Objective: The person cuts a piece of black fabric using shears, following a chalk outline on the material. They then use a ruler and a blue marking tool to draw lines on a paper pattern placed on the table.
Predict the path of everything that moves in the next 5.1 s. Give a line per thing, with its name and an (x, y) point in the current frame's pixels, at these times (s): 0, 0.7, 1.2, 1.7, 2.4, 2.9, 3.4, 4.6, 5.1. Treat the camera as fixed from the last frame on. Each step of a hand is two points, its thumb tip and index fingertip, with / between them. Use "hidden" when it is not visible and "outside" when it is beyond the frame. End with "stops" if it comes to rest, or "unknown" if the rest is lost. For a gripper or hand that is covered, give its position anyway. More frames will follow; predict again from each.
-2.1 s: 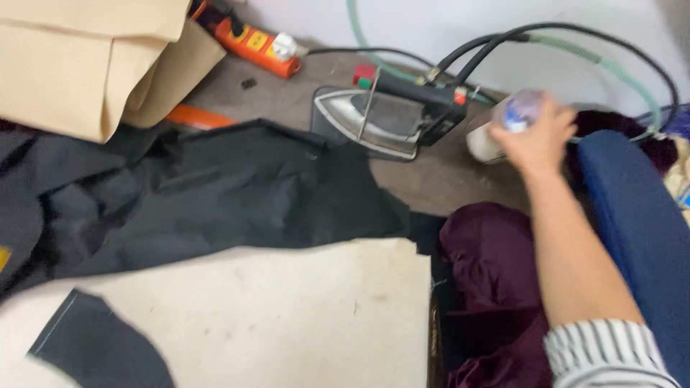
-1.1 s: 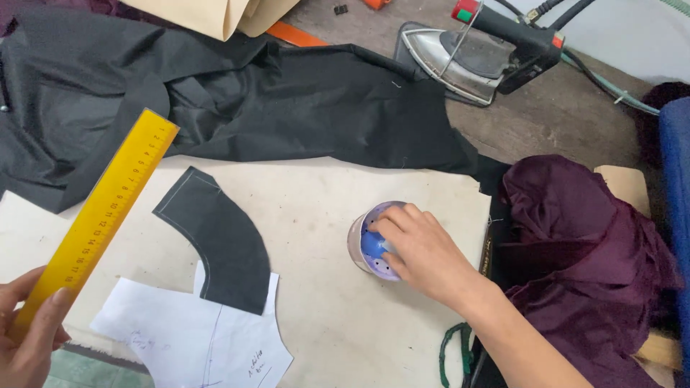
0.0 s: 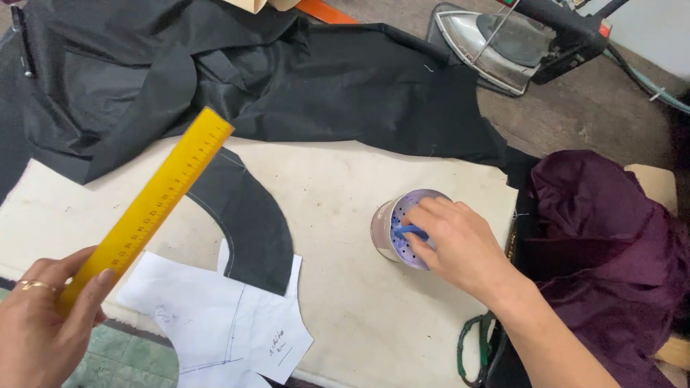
yellow ruler: (135, 226) (119, 206) (132, 229) (174, 235) (178, 249) (173, 242) (173, 243) stops
blue tailor's chalk: (411, 232) (422, 323) (309, 320) (338, 326) (311, 355) (308, 349) (306, 343) (296, 334) (294, 329)
left hand: (108, 274)/(93, 246) (162, 210)/(187, 187) (200, 262)/(233, 254) (173, 249)/(207, 232) (174, 258)/(206, 242) (175, 260)/(206, 246) (175, 259)/(207, 245) (177, 259)/(206, 250) (177, 259)/(205, 251)
right hand: (412, 239)/(408, 228) (389, 336)/(399, 320) (271, 330)/(284, 328) (303, 340)/(310, 344) (284, 365)/(290, 366) (278, 360)/(282, 365) (279, 351)/(280, 354) (269, 336)/(290, 337) (267, 330)/(288, 331)

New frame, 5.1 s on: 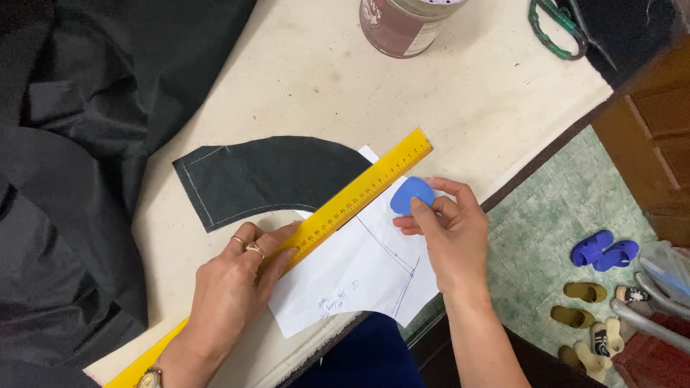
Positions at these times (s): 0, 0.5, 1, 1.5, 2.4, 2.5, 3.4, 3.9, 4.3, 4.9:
yellow ruler: (275, 254) (276, 254) (276, 254) (277, 255) (276, 257) (276, 258) (236, 217) (128, 237) (119, 281) (115, 324)
blue tailor's chalk: (412, 196) (403, 193) (400, 193) (384, 207) (375, 214) (370, 217) (367, 251) outside outside outside
curved black fabric piece with chalk lines: (275, 172) (275, 172) (275, 172) (275, 172) (275, 172) (275, 172) (275, 172) (275, 172) (275, 172) (290, 173)
left hand: (289, 256)/(295, 227) (287, 255)/(295, 229) (288, 253)/(295, 228) (289, 253)/(296, 228) (289, 252)/(296, 229) (290, 253)/(297, 228) (219, 235)/(223, 213) (119, 276)/(104, 260) (132, 285)/(81, 272) (332, 219)/(336, 216)
right hand: (414, 200)/(426, 182) (404, 196)/(418, 183) (399, 197)/(413, 185) (380, 211)/(394, 199) (373, 217)/(388, 207) (367, 221)/(384, 210) (370, 258)/(373, 238) outside outside (520, 3)/outside

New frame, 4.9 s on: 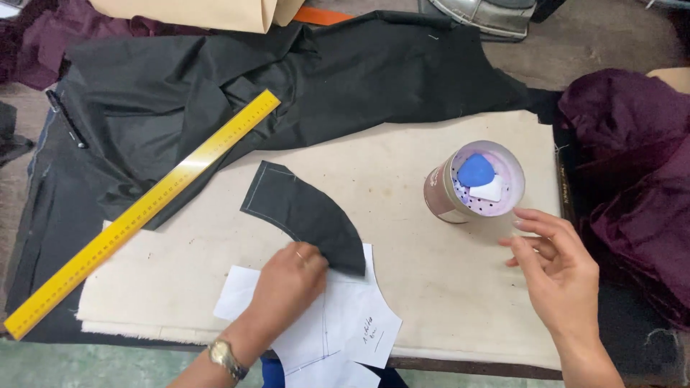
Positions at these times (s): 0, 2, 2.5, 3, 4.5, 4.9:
curved black fabric piece with chalk lines: (313, 213) outside outside stops
small black fabric scrap: hidden (10, 131) (10, 131) (45, 140) outside outside
left hand: (314, 266)/(318, 266) outside outside (30, 138)/(42, 134) outside outside

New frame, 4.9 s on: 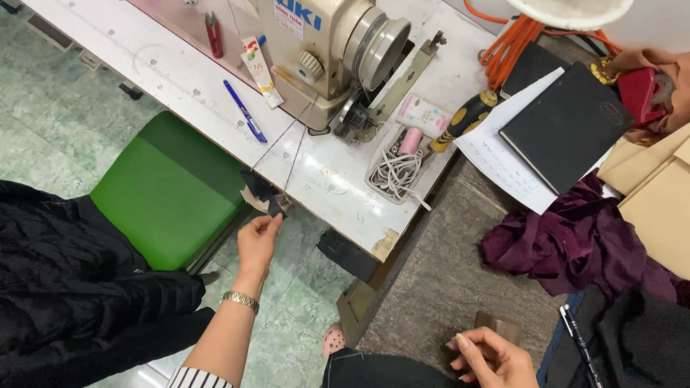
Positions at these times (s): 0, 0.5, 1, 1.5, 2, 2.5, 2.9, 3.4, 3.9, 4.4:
small black fabric scrap: hidden hidden hidden outside (467, 342) (424, 285) (297, 191) (274, 196) (270, 198) hidden
left hand: (280, 216)/(277, 221) (266, 203)/(265, 188) (317, 230)/(309, 233) outside (446, 325)/(445, 313) (398, 276)/(393, 270) (279, 187)/(276, 183) (251, 204)/(263, 193) (252, 191)/(250, 188) (403, 328)/(405, 319)
right hand: (461, 340)/(452, 341) (469, 351)/(460, 354) outside outside outside outside (480, 373)/(471, 380) (457, 356)/(446, 360) (475, 375)/(463, 380) outside

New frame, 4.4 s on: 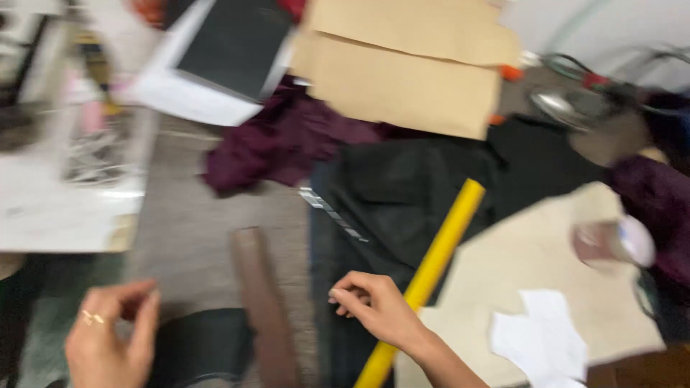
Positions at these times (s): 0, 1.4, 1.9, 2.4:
maroon tin can with purple perforated top: (611, 241) (628, 226) (653, 136) (609, 135)
yellow ruler: (423, 286) (385, 255) (378, 271) (369, 294)
left hand: (154, 296)/(151, 287) (347, 306)/(325, 287) unknown
right hand: (336, 292)/(335, 301) (617, 236)/(649, 198) (643, 140)/(679, 115) (598, 122)/(605, 124)

